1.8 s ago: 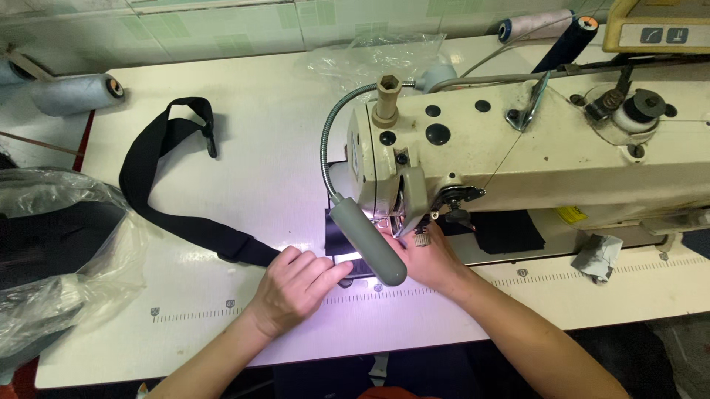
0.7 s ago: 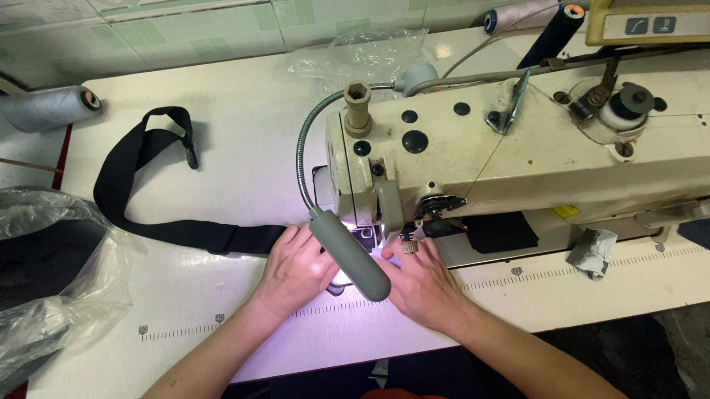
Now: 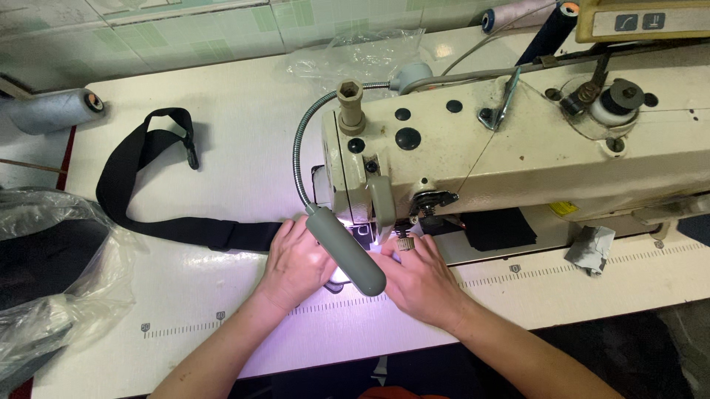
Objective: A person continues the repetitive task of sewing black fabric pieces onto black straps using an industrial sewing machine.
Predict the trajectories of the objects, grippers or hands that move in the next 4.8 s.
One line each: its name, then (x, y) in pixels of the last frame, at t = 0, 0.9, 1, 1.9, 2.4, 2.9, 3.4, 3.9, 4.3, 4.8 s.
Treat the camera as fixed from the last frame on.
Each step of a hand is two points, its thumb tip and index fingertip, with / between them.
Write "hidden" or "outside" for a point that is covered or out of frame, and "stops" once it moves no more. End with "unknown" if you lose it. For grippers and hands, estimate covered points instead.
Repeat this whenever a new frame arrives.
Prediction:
left hand: (339, 244)/(329, 250) (339, 244)/(338, 243) (341, 248)/(341, 248) (349, 253)/(337, 263) (350, 252)/(336, 264) (350, 250)/(337, 259) (351, 250)/(340, 258) stops
right hand: (384, 272)/(372, 258) (382, 262)/(377, 251) (382, 263)/(379, 252) (384, 254)/(385, 250) (387, 258)/(374, 244) (392, 257)/(375, 243) (391, 252)/(390, 245) (423, 214)/(424, 220) (426, 215)/(422, 210) (396, 253)/(379, 243)

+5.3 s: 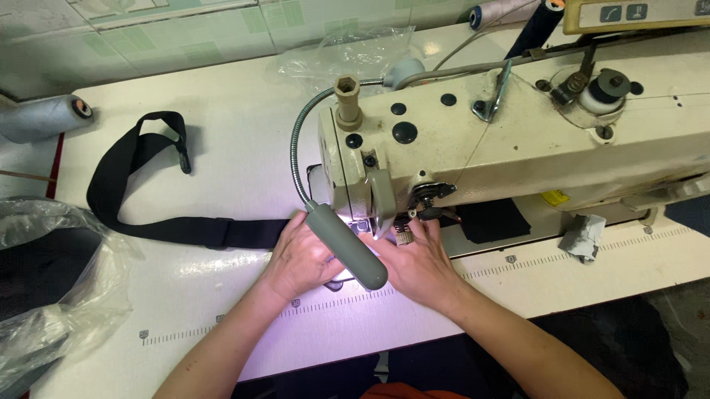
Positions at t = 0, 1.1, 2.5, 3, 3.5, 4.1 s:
left hand: (348, 248)/(337, 249) (344, 233)/(332, 234) (340, 228)/(332, 222) (340, 232)/(332, 226) (344, 236)/(334, 229) (338, 230)/(331, 222)
right hand: (383, 254)/(367, 237) (385, 249)/(394, 258) (415, 218)/(416, 224) (418, 213)/(418, 210) (415, 213)/(418, 211) (415, 218)/(416, 217)

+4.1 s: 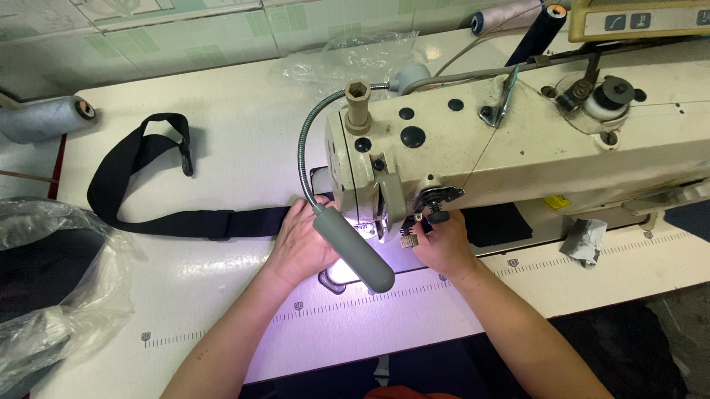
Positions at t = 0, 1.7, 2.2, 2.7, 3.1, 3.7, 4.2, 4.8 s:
black strap with fabric end tab: (166, 224) (168, 221) (169, 221) (172, 233) (188, 330) (179, 352) (180, 348) (181, 338)
left hand: (343, 233)/(335, 225) (338, 229)/(332, 232) (339, 227)/(334, 230) (327, 248)/(327, 237) (366, 292)/(363, 287) (355, 284)/(353, 273) (357, 287)/(360, 265) (364, 277)/(348, 272)

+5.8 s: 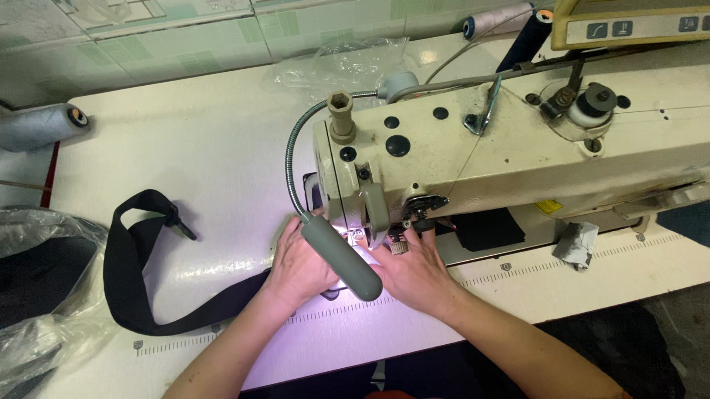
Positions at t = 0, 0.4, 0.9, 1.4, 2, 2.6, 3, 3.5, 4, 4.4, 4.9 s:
black strap with fabric end tab: (169, 328) (169, 328) (169, 330) (170, 337) outside outside outside outside outside outside (379, 388)
left hand: (342, 249)/(336, 246) (342, 242)/(331, 225) (343, 244)/(337, 229) (343, 244)/(336, 225) (339, 348)/(341, 316) (339, 347)/(341, 316) (340, 347)/(348, 321) (339, 349)/(349, 322) (340, 351)/(351, 322) outside/(380, 378) (392, 397)/(401, 391)
right hand: (375, 270)/(374, 254) (381, 264)/(371, 243) (378, 261)/(367, 242) (379, 263)/(372, 251) (360, 296)/(349, 273) (365, 284)/(374, 280) (377, 273)/(375, 268) (384, 266)/(367, 265) (361, 276)/(362, 268) (437, 309)/(436, 311) unknown

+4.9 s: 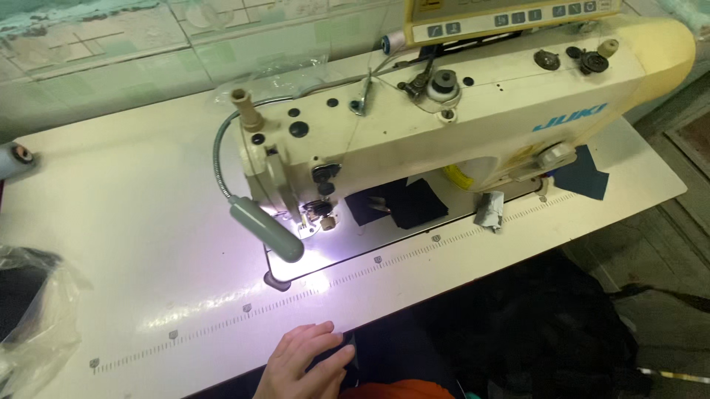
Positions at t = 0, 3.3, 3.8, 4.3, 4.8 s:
bunch of black fabric pieces: hidden outside (336, 257) (386, 214) (384, 212)
left hand: (342, 360)/(348, 350) outside (327, 246)/(326, 239) (359, 226)/(356, 234) (331, 253)/(336, 241)

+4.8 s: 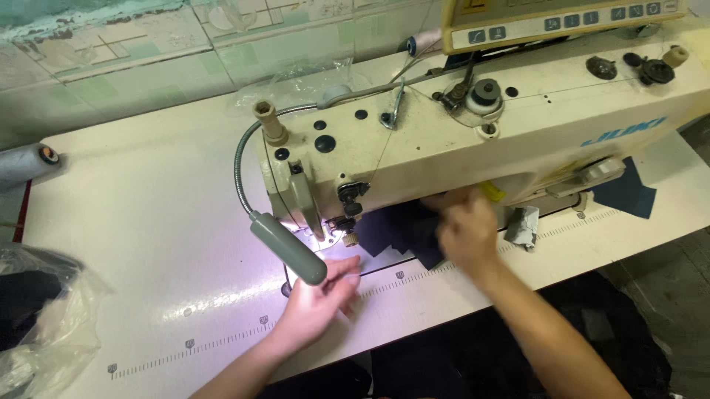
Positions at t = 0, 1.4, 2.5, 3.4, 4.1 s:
bunch of black fabric pieces: (410, 231) (435, 232) stops
left hand: (353, 273)/(357, 258) (288, 272)/(300, 268) (284, 276)/(289, 263) (307, 288)/(306, 285) (302, 274)/(305, 265)
right hand: (447, 212)/(431, 202) (327, 283)/(328, 287) (333, 276)/(336, 279) (326, 280)/(326, 277) (331, 274)/(327, 268)

